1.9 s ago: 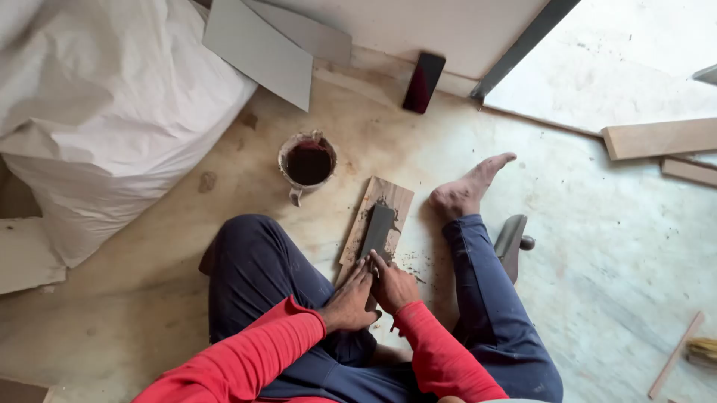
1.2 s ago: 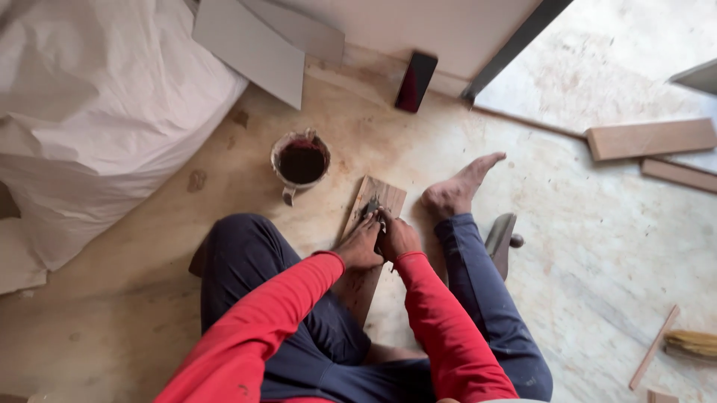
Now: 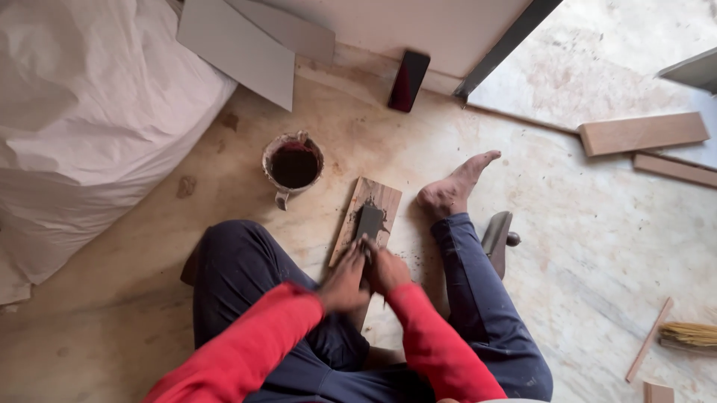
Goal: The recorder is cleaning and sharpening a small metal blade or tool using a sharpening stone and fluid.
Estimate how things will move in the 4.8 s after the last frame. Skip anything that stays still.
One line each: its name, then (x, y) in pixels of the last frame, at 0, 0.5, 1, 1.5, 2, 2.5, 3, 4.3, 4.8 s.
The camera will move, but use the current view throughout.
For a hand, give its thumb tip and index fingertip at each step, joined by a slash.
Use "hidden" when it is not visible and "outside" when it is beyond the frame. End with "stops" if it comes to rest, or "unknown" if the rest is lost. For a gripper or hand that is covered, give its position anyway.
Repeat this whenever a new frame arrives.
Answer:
slotted metal plane blade: (369, 259) (376, 265) (373, 265) (374, 263) (371, 265) (376, 261) (375, 259) (380, 241) (379, 242)
left hand: (371, 289)/(363, 241) (376, 297)/(369, 250) (374, 299)/(369, 250) (376, 297)/(367, 244) (381, 300)/(367, 248) (385, 293)/(372, 243) (382, 292)/(369, 244) (382, 276)/(377, 232) (376, 273)/(377, 227)
right hand: (367, 258)/(366, 234) (373, 267)/(373, 242) (372, 267)/(370, 242) (372, 264)/(372, 239) (369, 267)/(366, 242) (373, 261)/(371, 239) (370, 261)/(370, 236) (377, 265)/(382, 229) (375, 248)/(382, 231)

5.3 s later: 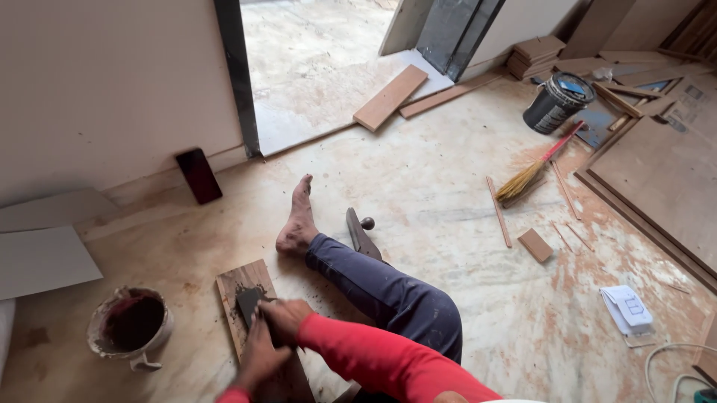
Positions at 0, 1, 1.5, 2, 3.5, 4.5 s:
slotted metal plane blade: (267, 319) hidden hidden hidden (264, 343) (245, 305)
right hand: (269, 332)/(258, 304) (268, 323)/(265, 314) (273, 316)/(269, 318) (280, 327)/(281, 327) (264, 345)/(250, 325) (236, 320)/(238, 287)

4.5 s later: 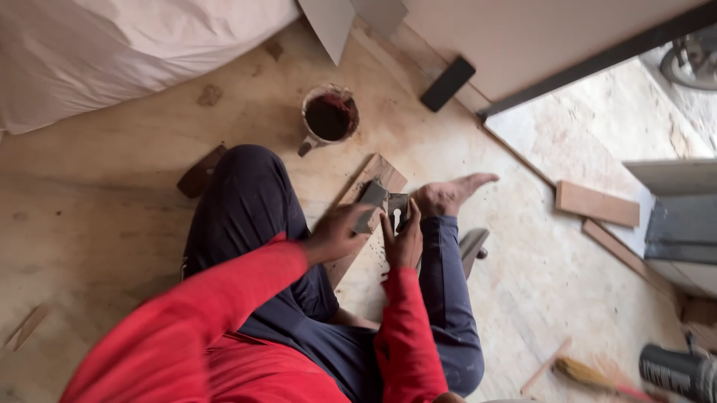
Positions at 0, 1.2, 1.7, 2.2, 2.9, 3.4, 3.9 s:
slotted metal plane blade: (398, 215) (363, 156) (337, 119) (406, 177) (433, 249) (458, 292) (447, 292)
left hand: (363, 235)/(367, 207) (354, 227)/(359, 236) (356, 231)/(355, 234) (357, 238)/(357, 238) (405, 262)/(401, 237) (457, 273)/(454, 267) (439, 263)/(431, 264)
right hand: (382, 215)/(409, 200) (373, 181)/(376, 172) (341, 125)/(345, 114) (421, 200)/(431, 187) (442, 281)/(447, 268) (447, 320)/(474, 294) (445, 320)/(476, 294)

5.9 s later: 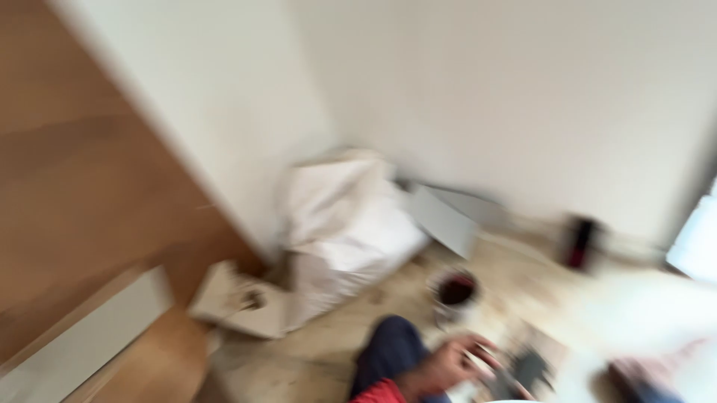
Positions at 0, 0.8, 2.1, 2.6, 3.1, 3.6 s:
slotted metal plane blade: (504, 386) outside outside outside outside (534, 399)
left hand: (480, 374)/(492, 351) (482, 376)/(483, 358) outside outside outside/(534, 400) outside/(533, 394)
right hand: outside/(508, 383) outside outside outside/(525, 394) outside/(526, 385) (526, 399)/(525, 378)

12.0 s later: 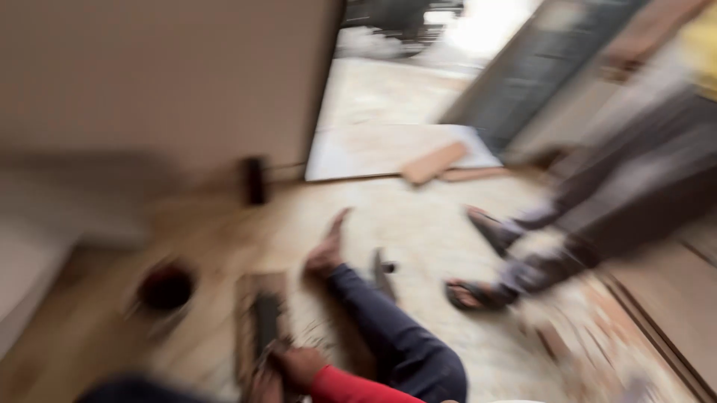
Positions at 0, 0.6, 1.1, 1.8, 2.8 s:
slotted metal plane blade: (272, 359) (267, 350) (275, 354) (277, 319) (278, 318)
right hand: (278, 363)/(269, 347) (270, 350)/(268, 339) (280, 353)/(271, 340) (272, 322)/(269, 311) (271, 322)/(266, 311)

